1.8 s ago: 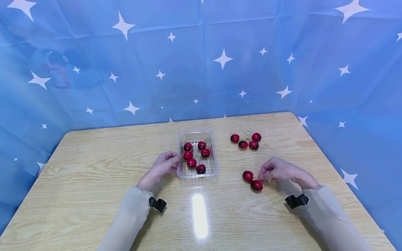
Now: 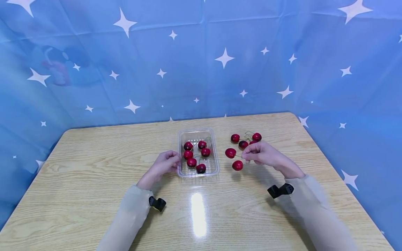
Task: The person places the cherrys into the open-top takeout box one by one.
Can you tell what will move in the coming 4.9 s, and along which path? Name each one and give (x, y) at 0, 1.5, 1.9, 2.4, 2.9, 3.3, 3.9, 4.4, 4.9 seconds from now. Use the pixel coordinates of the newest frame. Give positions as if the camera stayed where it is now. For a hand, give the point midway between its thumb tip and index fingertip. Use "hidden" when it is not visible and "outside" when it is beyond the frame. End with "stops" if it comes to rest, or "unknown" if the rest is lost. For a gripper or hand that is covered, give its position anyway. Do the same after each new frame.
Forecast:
pair of red cherries: (234, 159) (204, 152) (202, 155) (202, 156) stops
right hand: (248, 157) (216, 150) (213, 152) (212, 154) (212, 151) (218, 148) (227, 144) (234, 141) (240, 136)

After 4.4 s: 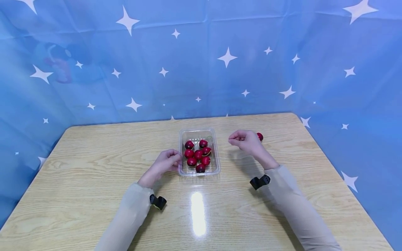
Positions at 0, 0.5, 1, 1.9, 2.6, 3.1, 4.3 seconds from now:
right hand: (235, 141) (242, 136) (247, 133) (254, 132) (254, 134) (252, 132) (260, 134)

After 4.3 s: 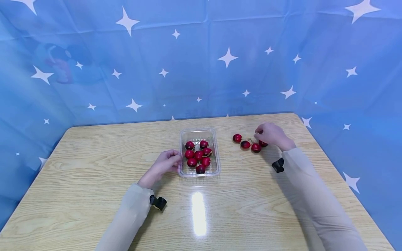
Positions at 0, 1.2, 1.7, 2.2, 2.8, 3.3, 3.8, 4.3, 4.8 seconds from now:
pair of red cherries: (259, 145) (257, 147) (255, 146) (252, 145) (246, 144) (234, 141) (216, 143) (201, 149) (196, 156)
right hand: (261, 134) (267, 138) (267, 140) (266, 139) (259, 137) (248, 135) (229, 137) (213, 143) (208, 150)

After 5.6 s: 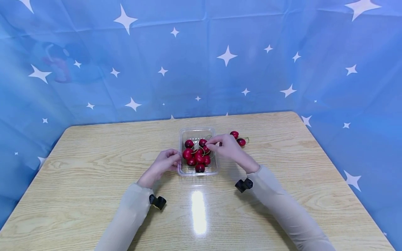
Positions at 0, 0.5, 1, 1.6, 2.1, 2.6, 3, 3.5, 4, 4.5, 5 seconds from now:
right hand: (212, 146) (219, 140) (226, 137) (233, 133) (240, 130) (247, 129) (251, 129) (252, 132) (250, 136) (252, 140) (252, 140)

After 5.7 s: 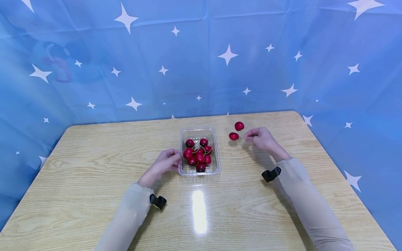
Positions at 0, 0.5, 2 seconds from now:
pair of red cherries: (236, 131) (232, 129) (205, 135)
right hand: (250, 138) (246, 136) (220, 141)

